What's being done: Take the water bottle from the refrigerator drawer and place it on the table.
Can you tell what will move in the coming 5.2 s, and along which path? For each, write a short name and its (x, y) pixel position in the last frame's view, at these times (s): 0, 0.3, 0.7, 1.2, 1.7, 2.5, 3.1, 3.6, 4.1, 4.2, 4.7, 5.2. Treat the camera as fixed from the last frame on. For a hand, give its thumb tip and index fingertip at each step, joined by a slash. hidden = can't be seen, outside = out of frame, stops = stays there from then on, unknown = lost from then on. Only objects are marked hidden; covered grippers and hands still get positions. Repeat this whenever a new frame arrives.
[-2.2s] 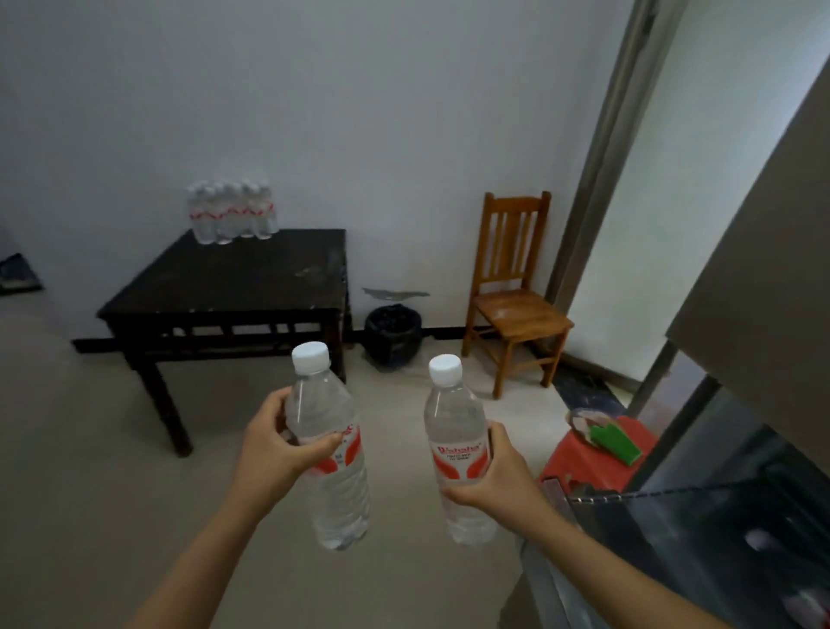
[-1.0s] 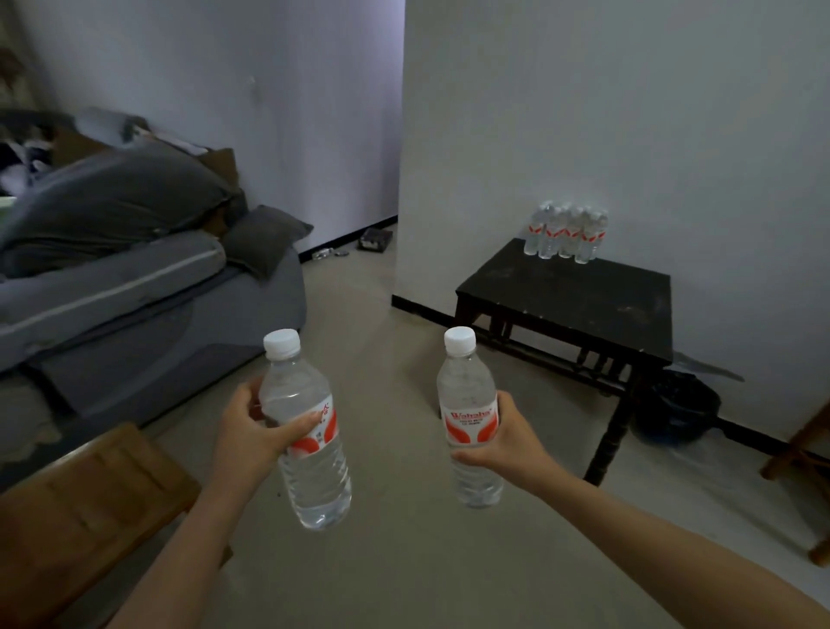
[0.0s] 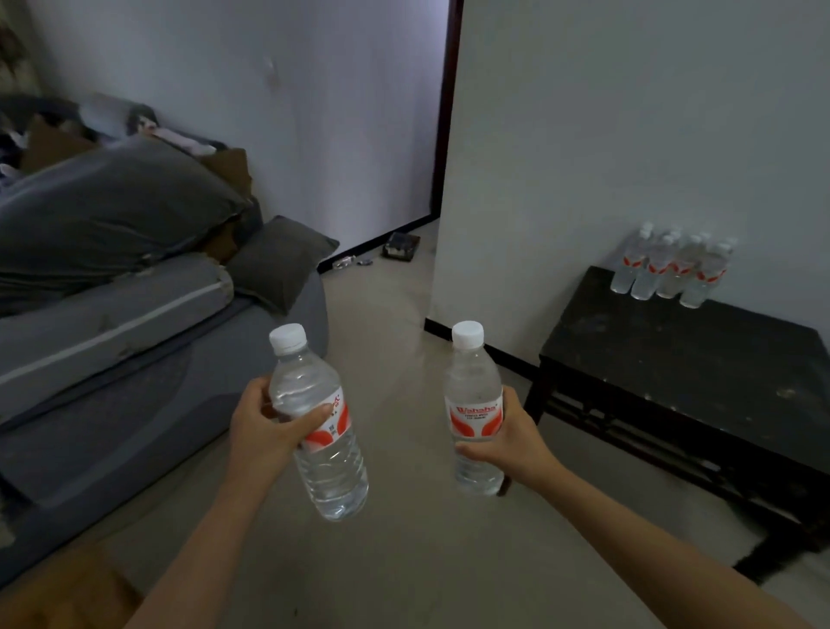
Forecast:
clear water bottle with red label: (318, 425) (314, 339) (351, 301) (426, 260) (474, 255) (576, 272) (634, 294) (679, 303) (681, 304) (677, 302) (686, 300) (686, 300)
clear water bottle with red label: (475, 411) (434, 340) (459, 313) (511, 265) (535, 254) (612, 281) (664, 309) (707, 298) (710, 292) stops
left hand: (328, 408)/(294, 379) (314, 316)/(292, 290) (348, 270)/(337, 254) (430, 231)/(421, 217) (474, 228)/(472, 212) (574, 239)/(581, 226) (645, 264)/(648, 253) (687, 273)/(686, 262) (695, 275)/(688, 260) (694, 272)/(688, 259) (697, 255)/(697, 238) (655, 254)/(667, 249)
right hand: (454, 445)/(477, 389) (411, 361)/(437, 320) (432, 326)/(462, 299) (487, 271)/(512, 255) (512, 254)/(539, 245) (591, 276)/(621, 270) (643, 301)/(675, 303) (688, 291)/(719, 291) (690, 284)/(718, 287) (689, 285)/(717, 286) (683, 278)/(724, 279) (676, 273)/(715, 271)

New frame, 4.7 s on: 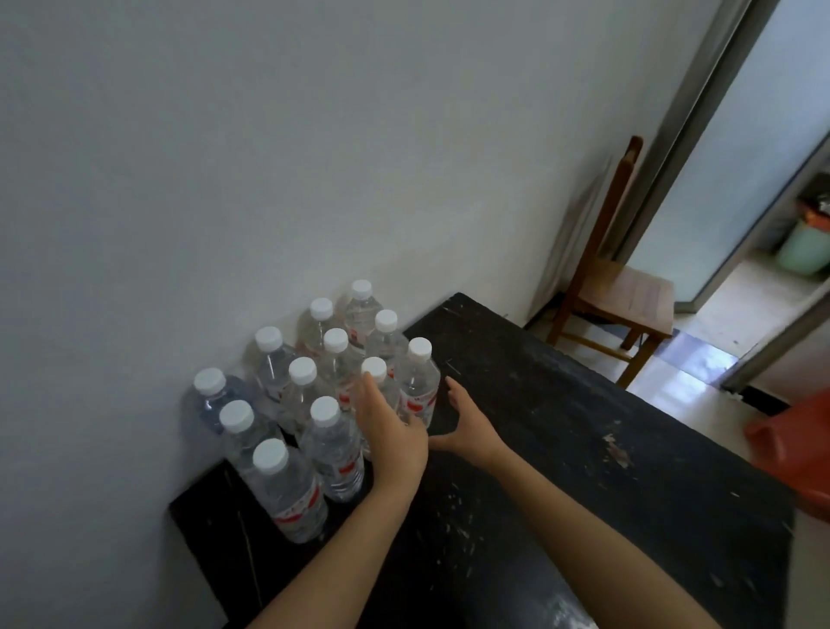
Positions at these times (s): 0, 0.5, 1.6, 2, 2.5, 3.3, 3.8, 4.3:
left hand: (415, 403)/(365, 360) (395, 529)/(380, 466) outside unknown
right hand: (419, 443)/(447, 375) (501, 546)/(530, 456) unknown

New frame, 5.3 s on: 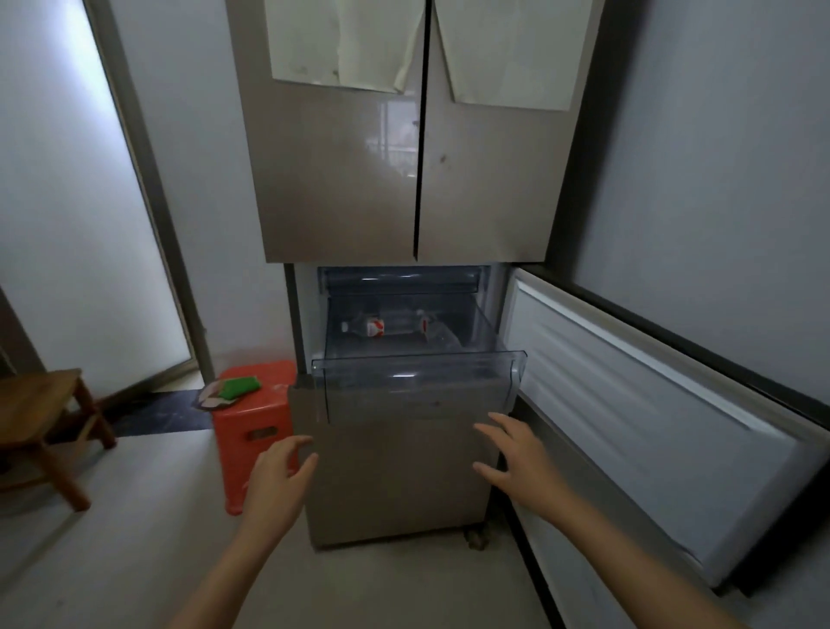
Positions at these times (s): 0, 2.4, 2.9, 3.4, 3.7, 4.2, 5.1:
clear water bottle with red label: (381, 324) hidden hidden (376, 327) (371, 326) (381, 319) (267, 356)
clear water bottle with red label: (438, 332) (434, 326) (445, 336) (441, 340) (442, 342) (447, 303) (351, 308)
right hand: (472, 458)/(473, 413) (427, 334)/(438, 316) (445, 360)/(439, 338) (429, 358)/(437, 327) (431, 356)/(433, 329) (439, 320)/(450, 292) (339, 312)/(335, 264)

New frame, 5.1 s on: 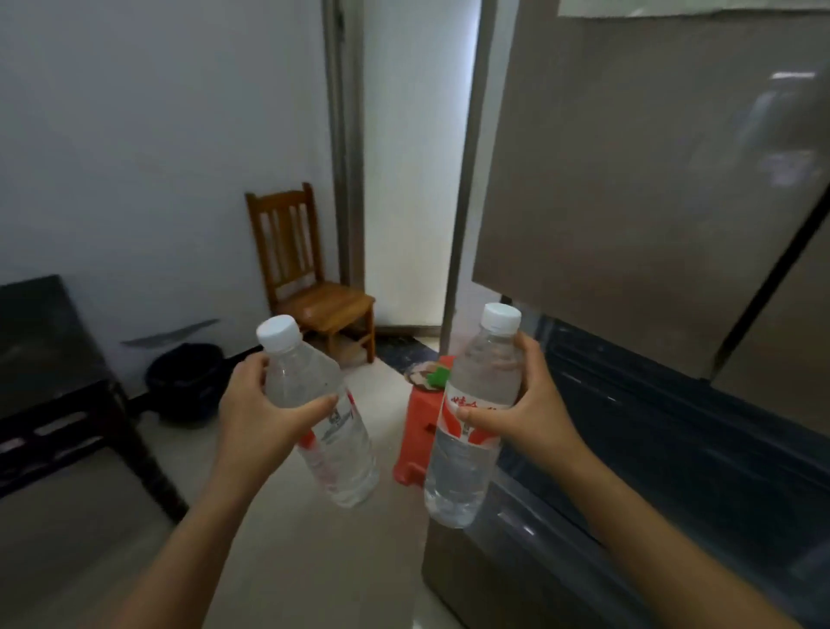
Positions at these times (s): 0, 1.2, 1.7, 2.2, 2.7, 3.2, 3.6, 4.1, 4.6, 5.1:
clear water bottle with red label: (320, 415) hidden hidden hidden hidden hidden hidden hidden hidden outside
clear water bottle with red label: (472, 418) hidden hidden hidden hidden hidden hidden hidden outside outside

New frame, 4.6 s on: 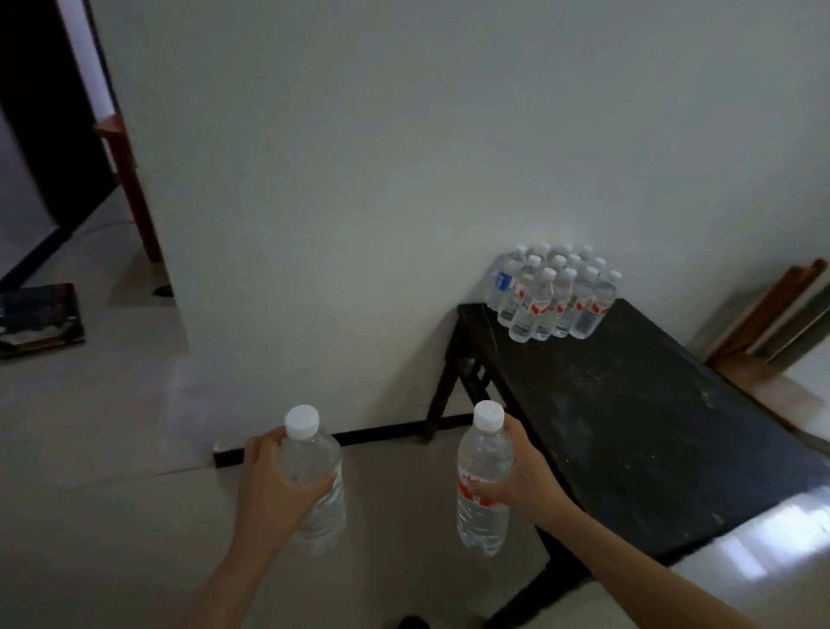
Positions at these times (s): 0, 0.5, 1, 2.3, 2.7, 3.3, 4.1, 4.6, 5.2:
clear water bottle with red label: (313, 481) (434, 383) (521, 346) (548, 324) (547, 325) (546, 325) (546, 325) (546, 325) hidden
clear water bottle with red label: (484, 480) (562, 405) (605, 373) (575, 317) (574, 319) (574, 320) (574, 320) (574, 320) hidden
left hand: (333, 478)/(297, 435) (463, 369)/(434, 357) (548, 334)/(520, 324) (566, 323)/(550, 302) (567, 322)/(547, 301) (510, 313)/(502, 300) (515, 292)/(517, 283) (567, 359)/(586, 346) outside
right hand: (461, 481)/(481, 420) (547, 399)/(572, 350) (597, 366)/(621, 337) (567, 303)/(586, 290) (575, 315)/(593, 295) (585, 345)/(607, 327) (569, 354)/(604, 345) (564, 480)/(615, 508) outside

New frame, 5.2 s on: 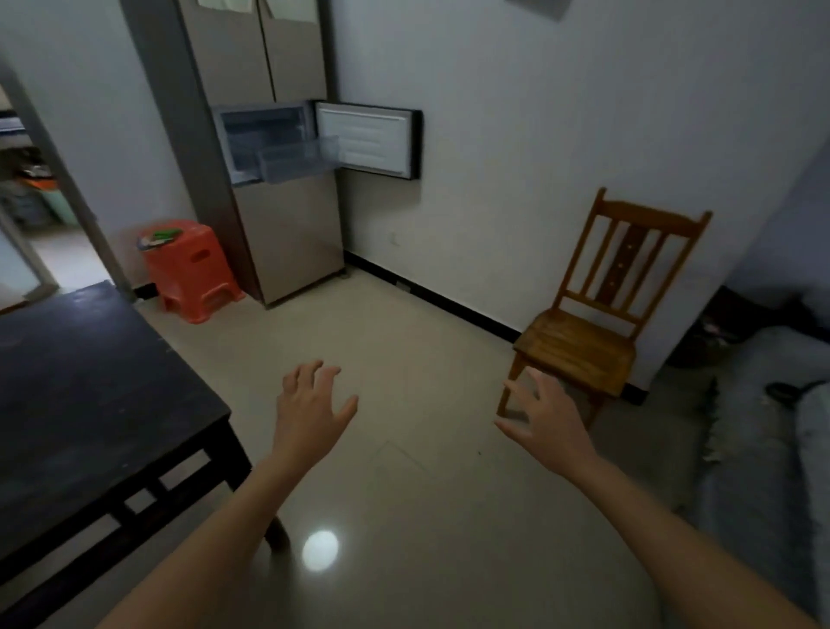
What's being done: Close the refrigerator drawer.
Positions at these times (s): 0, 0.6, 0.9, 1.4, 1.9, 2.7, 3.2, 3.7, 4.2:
left hand: (352, 394)/(333, 365) (484, 295)/(463, 277) (514, 263)/(492, 250) (520, 225)/(501, 211) (476, 218)/(450, 216) (388, 195)/(369, 188) (369, 160)/(349, 162) (342, 160)/(327, 155) (329, 148)/(313, 156)
right hand: (495, 415)/(506, 375) (598, 313)/(603, 282) (604, 284)/(606, 259) (591, 245)/(589, 223) (532, 232)/(527, 207) (454, 200)/(447, 178) (411, 176)/(403, 158) (381, 169)/(373, 153) (363, 165)/(355, 151)

